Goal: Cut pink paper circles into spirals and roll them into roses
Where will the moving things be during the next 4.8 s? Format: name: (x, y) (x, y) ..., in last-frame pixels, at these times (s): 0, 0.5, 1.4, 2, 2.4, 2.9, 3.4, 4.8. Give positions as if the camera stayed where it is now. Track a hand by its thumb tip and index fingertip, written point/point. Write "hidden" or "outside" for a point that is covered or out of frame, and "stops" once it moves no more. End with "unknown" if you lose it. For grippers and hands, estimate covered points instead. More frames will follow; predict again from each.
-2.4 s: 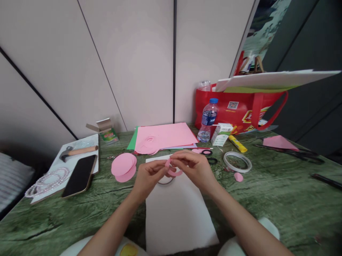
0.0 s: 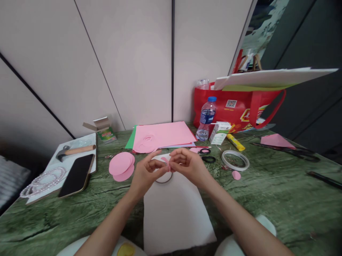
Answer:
pink paper spiral rose: (167, 166) (167, 166) (160, 163) (159, 163) (160, 162) (166, 163) (164, 163) (166, 161)
left hand: (169, 168)/(164, 152) (170, 168)/(165, 169) (161, 159)/(160, 164) (160, 158)/(160, 163) (159, 158)/(160, 159) (166, 163)/(168, 162) (163, 161)/(163, 158) (168, 166)/(168, 160)
right hand: (169, 164)/(171, 158) (167, 175)/(166, 165) (164, 170)/(159, 172) (163, 170)/(158, 171) (163, 166)/(162, 169) (168, 160)/(168, 162) (167, 161)/(166, 161) (170, 163)/(168, 162)

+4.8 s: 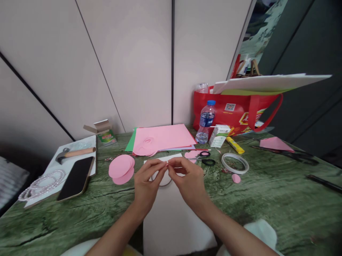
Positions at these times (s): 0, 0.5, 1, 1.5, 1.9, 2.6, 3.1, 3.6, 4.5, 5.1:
pink paper spiral rose: (167, 164) (164, 166) (164, 165) (163, 166) (161, 167) (163, 166) (164, 167) (164, 165) (154, 159) (152, 156)
thin white tape roll: (163, 178) (163, 178) (163, 178) (163, 178) (163, 178) (163, 178) (163, 178) (163, 178) (158, 169) (158, 169)
left hand: (168, 169)/(169, 164) (166, 169)/(166, 158) (165, 167)/(163, 155) (165, 167)/(161, 153) (164, 167)/(160, 155) (166, 167)/(166, 164) (166, 168)/(167, 163) (165, 167)/(166, 160) (155, 159)/(154, 153) (153, 159)/(152, 151)
right hand: (170, 166)/(168, 165) (166, 167)/(168, 165) (166, 168)/(166, 166) (166, 170)/(164, 167) (164, 171)/(163, 168) (165, 169)/(165, 167) (167, 169)/(165, 167) (167, 168)/(162, 165) (167, 168)/(166, 160) (167, 164)/(164, 162)

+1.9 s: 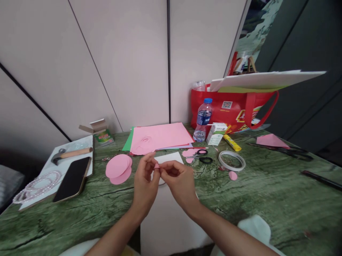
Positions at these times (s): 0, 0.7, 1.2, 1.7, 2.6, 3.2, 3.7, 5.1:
pink paper spiral rose: (157, 166) (160, 166) (160, 166) (160, 164) (150, 159) (148, 156) (144, 155) (146, 157)
thin white tape roll: (161, 179) (161, 179) (161, 179) (161, 179) (155, 168) stops
left hand: (160, 166)/(156, 154) (162, 166)/(163, 164) (162, 168)/(163, 162) (161, 167)/(162, 160) (151, 159)/(151, 152) (149, 158)/(148, 150) (145, 156)/(144, 148) (147, 158)/(145, 151)
right hand: (160, 170)/(159, 168) (161, 168)/(161, 166) (163, 168)/(161, 166) (164, 167)/(158, 165) (163, 168)/(162, 159) (164, 163)/(160, 161) (157, 172)/(158, 167) (167, 166)/(159, 151)

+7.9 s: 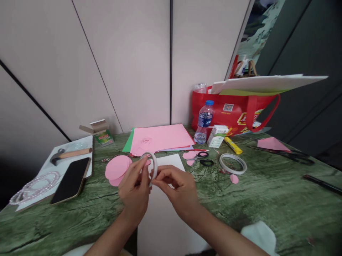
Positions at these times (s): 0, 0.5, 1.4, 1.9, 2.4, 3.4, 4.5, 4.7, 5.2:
pink paper spiral rose: (148, 162) (147, 163) (134, 156) (134, 156) (129, 155) (132, 156) (151, 159) (146, 158) (146, 159)
thin white tape roll: (149, 169) (150, 169) (147, 169) (147, 169) (143, 166) (146, 168) (151, 177) (151, 174) (151, 174)
small black-handled scissors: (200, 158) (200, 158) (200, 158) (198, 161) (168, 162) (157, 182) (171, 167) (170, 171) (164, 173)
left hand: (147, 167)/(149, 157) (146, 167)/(147, 156) (136, 155)/(132, 149) (136, 156)/(133, 150) (131, 155)/(126, 148) (133, 156)/(128, 149) (151, 165)/(157, 157) (145, 160)/(146, 153) (146, 161)/(147, 154)
right hand: (153, 181)/(157, 182) (154, 180)/(163, 175) (211, 159)/(203, 159) (209, 163)/(201, 158) (173, 165)/(168, 152) (154, 192)/(156, 180) (184, 170)/(170, 160) (172, 172)/(169, 162) (170, 172)/(167, 162)

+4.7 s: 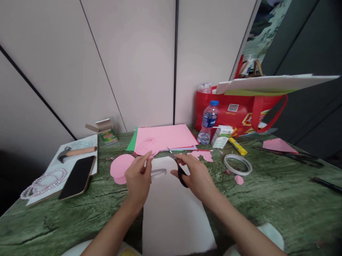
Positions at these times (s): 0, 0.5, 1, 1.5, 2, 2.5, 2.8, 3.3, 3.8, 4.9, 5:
pink paper spiral rose: (151, 156) (151, 157) (154, 160) (153, 161) (153, 161) (153, 161) (153, 161) (153, 161) (151, 161) (135, 153) (135, 153)
thin white tape roll: (156, 172) (156, 172) (156, 177) (156, 177) (156, 177) (156, 177) (156, 178) (156, 178) (154, 177) (148, 165) (149, 164)
small black-handled scissors: (178, 167) (175, 168) (186, 179) (178, 181) (178, 181) (178, 181) (178, 181) (178, 181) (178, 181) (183, 161) (181, 162)
left hand: (150, 159)/(151, 151) (151, 159)/(152, 152) (152, 162)/(157, 156) (152, 162)/(158, 156) (152, 162)/(156, 156) (152, 162)/(156, 156) (152, 162)/(156, 156) (152, 163)/(157, 156) (151, 161)/(156, 156) (137, 153)/(134, 148) (137, 153)/(134, 148)
right hand: (176, 171)/(173, 161) (175, 171)/(171, 161) (196, 178)/(186, 178) (181, 175)/(180, 178) (180, 173)/(179, 176) (177, 176)/(178, 176) (180, 168)/(180, 170) (194, 161)/(194, 163) (196, 158)/(194, 161) (182, 168)/(179, 158) (177, 168)/(177, 158)

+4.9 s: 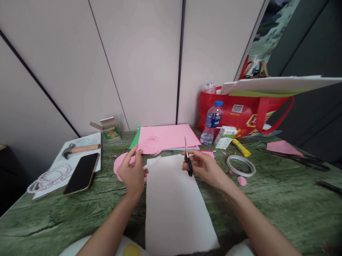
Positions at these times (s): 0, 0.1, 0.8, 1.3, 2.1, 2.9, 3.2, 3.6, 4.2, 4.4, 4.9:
pink paper spiral rose: (139, 151) (139, 151) (141, 152) (142, 152) (144, 154) (142, 152) (162, 163) (167, 171) (167, 164) stops
thin white tape roll: (152, 163) (152, 162) (153, 164) (154, 164) (156, 165) (153, 163) (162, 181) (165, 187) stops
small black-handled scissors: (188, 159) (187, 160) (172, 182) (167, 184) (168, 184) (190, 162) (190, 179) stops
left hand: (141, 151)/(138, 146) (141, 151)/(138, 146) (141, 153)/(141, 146) (142, 153)/(140, 146) (145, 154)/(142, 146) (144, 154)/(143, 147) (163, 165)/(168, 160) (171, 172)/(174, 171) (168, 165)/(170, 161) stops
right hand: (185, 167)/(182, 157) (181, 166)/(181, 156) (168, 187)/(165, 171) (161, 200)/(164, 182) (161, 198)/(165, 187) (186, 172)/(185, 165) (202, 182)/(190, 179) (187, 174)/(184, 174) (186, 175)/(185, 178) (186, 174)/(185, 176) (185, 169)/(185, 174)

